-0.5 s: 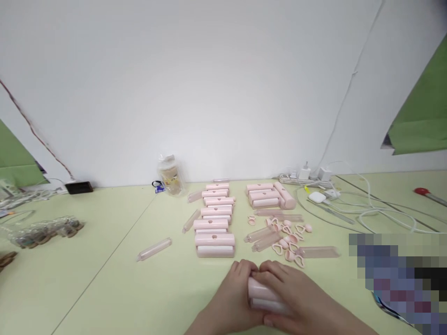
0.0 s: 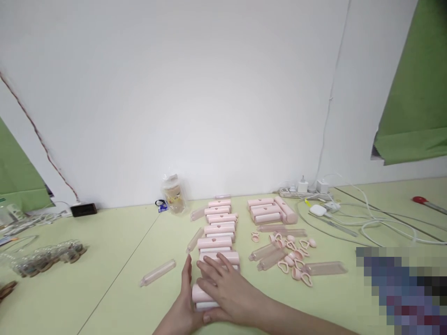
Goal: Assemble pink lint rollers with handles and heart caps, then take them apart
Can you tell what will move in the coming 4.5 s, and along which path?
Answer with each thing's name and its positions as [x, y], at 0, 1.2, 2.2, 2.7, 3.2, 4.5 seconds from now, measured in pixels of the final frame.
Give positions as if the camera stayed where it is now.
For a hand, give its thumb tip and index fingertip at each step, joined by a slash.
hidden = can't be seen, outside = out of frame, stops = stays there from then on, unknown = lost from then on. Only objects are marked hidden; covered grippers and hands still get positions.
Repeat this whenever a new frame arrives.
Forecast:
pink lint roller head: [212, 295] [221, 267] [221, 267] [221, 267] [221, 267] [263, 306]
translucent pink handle: [223, 196] hidden [222, 191] [241, 198] [315, 263] [304, 259]
translucent pink handle: [198, 214] [198, 214] [199, 210] [190, 214] [267, 236] [258, 237]
left hand: [208, 311]/[187, 258] [198, 257]/[185, 234] [201, 214]/[199, 210] [192, 219]/[190, 212] [268, 240]/[264, 231] [259, 319]/[259, 286]
right hand: [202, 327]/[198, 283] [292, 278]/[289, 285] [227, 197]/[226, 194] [247, 194]/[246, 193] [303, 235]/[299, 233] [303, 227]/[295, 245]

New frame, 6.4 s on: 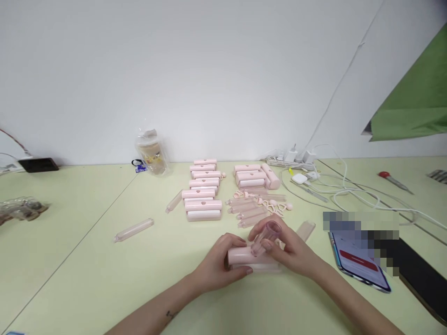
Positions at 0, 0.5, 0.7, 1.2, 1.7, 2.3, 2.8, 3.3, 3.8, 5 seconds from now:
pink lint roller head: [254, 260] [254, 259] [252, 260] [254, 260] [256, 260] [254, 260] [256, 260] [253, 260] [254, 261] [256, 282]
translucent pink handle: [265, 238] [266, 238] [267, 242] [262, 240] [267, 240] [263, 241] [264, 240] [267, 244] [258, 238] [266, 253]
left hand: [249, 273]/[248, 249] [248, 271]/[249, 248] [249, 271]/[249, 249] [249, 272]/[248, 248] [249, 272]/[247, 247] [250, 272]/[248, 248] [250, 273]/[247, 249] [249, 272]/[248, 249] [250, 274]/[246, 249] [245, 287]/[233, 233]
right hand: [262, 241]/[256, 235] [252, 235]/[273, 237] [251, 239]/[260, 232] [261, 245]/[261, 246] [274, 237]/[263, 235] [260, 249]/[248, 234] [261, 239]/[259, 228] [262, 253]/[264, 251] [255, 224]/[264, 241] [267, 273]/[273, 263]

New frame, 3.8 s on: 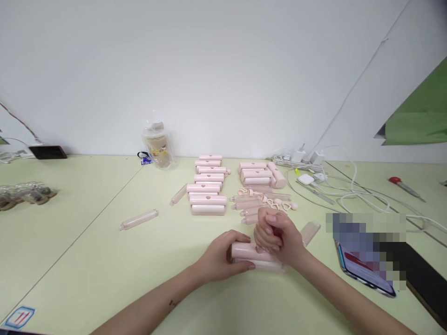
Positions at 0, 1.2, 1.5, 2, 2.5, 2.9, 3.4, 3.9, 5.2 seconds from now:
pink lint roller head: [257, 257] [261, 277] [266, 281] [260, 292] [252, 286] [255, 292] [254, 262] [252, 269] [253, 264]
translucent pink handle: [265, 234] [273, 249] [273, 253] [265, 255] [265, 257] [263, 271] [264, 241] hidden [258, 243]
left hand: [253, 269]/[250, 245] [248, 281]/[238, 228] unknown
right hand: [262, 220]/[271, 237] [275, 268]/[279, 259] [272, 273]/[277, 265] [261, 271]/[269, 267] [264, 276]/[272, 273] [259, 301]/[269, 284] [256, 232]/[262, 234] [257, 224]/[264, 240] [250, 216]/[269, 234]

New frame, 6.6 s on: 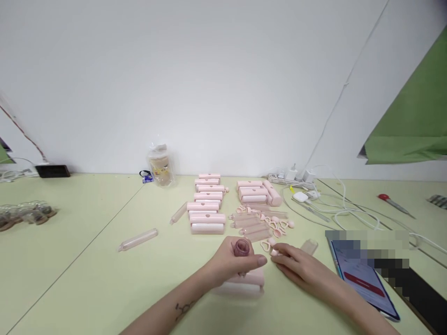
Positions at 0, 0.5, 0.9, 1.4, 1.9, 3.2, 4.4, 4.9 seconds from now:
pink lint roller head: [239, 282] [239, 282] [239, 286] [239, 284] [238, 282] [241, 290] [163, 204] [166, 203]
translucent pink handle: [241, 254] [241, 255] [240, 254] [241, 254] [244, 262] [244, 265] [161, 185] [161, 186]
translucent pink handle: [138, 239] [138, 239] [138, 239] [138, 239] [138, 239] [138, 239] [138, 239] [186, 249]
pink heart cap: [277, 252] [253, 244] [245, 240] [244, 238] [248, 238] [246, 243] [157, 170] [157, 172]
left hand: [269, 259]/[247, 263] [262, 259]/[247, 262] [260, 260]/[252, 261] [257, 265]/[249, 259] [251, 232]/[249, 255] [251, 260]/[254, 253] [161, 215]/[146, 207] [194, 255]/[192, 251]
right hand: [283, 265]/[270, 263] [254, 239]/[242, 240] [244, 234]/[238, 240] [239, 237]/[241, 242] [240, 238]/[235, 238] [237, 251]/[230, 239] [260, 254]/[252, 258] [240, 264]/[231, 251]

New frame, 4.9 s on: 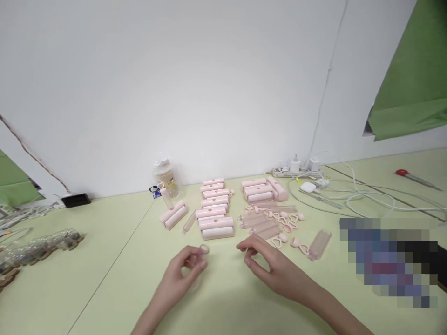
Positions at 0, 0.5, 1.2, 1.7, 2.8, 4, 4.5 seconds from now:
pink lint roller head: [217, 228] [218, 227] [256, 275] [255, 275] [253, 276] [258, 280] [259, 280]
translucent pink handle: [197, 255] [268, 237] [261, 241] [254, 249] stops
pink heart cap: [300, 246] hidden hidden hidden [307, 246] [252, 235] [254, 236]
left hand: [205, 260]/[204, 257] [216, 232]/[217, 222] [255, 282]/[254, 266] [254, 282]/[254, 266] [251, 287]/[244, 244] [271, 256]/[261, 259] [272, 255]/[262, 255]
right hand: [248, 263]/[238, 251] [266, 231]/[259, 222] [260, 238]/[261, 228] [253, 258]/[252, 243] [295, 243]/[291, 244] [249, 237]/[246, 241] [251, 239]/[248, 241]

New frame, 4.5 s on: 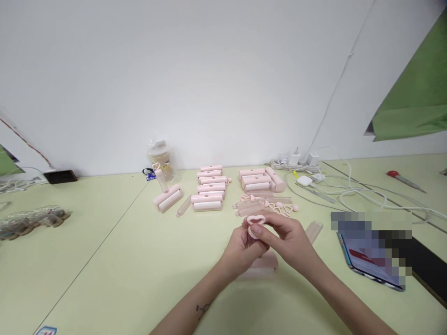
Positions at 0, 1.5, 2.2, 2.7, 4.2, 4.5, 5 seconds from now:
pink lint roller head: [256, 266] [254, 272] [255, 273] [256, 270] [148, 224] stops
pink lint roller head: [207, 202] [207, 202] [207, 202] [207, 202] [208, 201] [223, 227] [254, 259]
translucent pink handle: [253, 239] [260, 250] [260, 250] [258, 249] [138, 205] stops
pink heart cap: [256, 223] [259, 220] [256, 222] [255, 228] [129, 191] stops
left hand: [272, 243]/[260, 242] [253, 219]/[260, 236] [248, 219]/[259, 241] [238, 218]/[261, 244] [202, 207]/[201, 198] [215, 236]/[212, 226] [244, 276]/[242, 249]
right hand: [252, 226]/[248, 228] [239, 222]/[230, 232] [243, 229]/[227, 220] [250, 238]/[248, 238] [282, 211]/[275, 212] [285, 209]/[279, 208] [267, 224]/[260, 223]

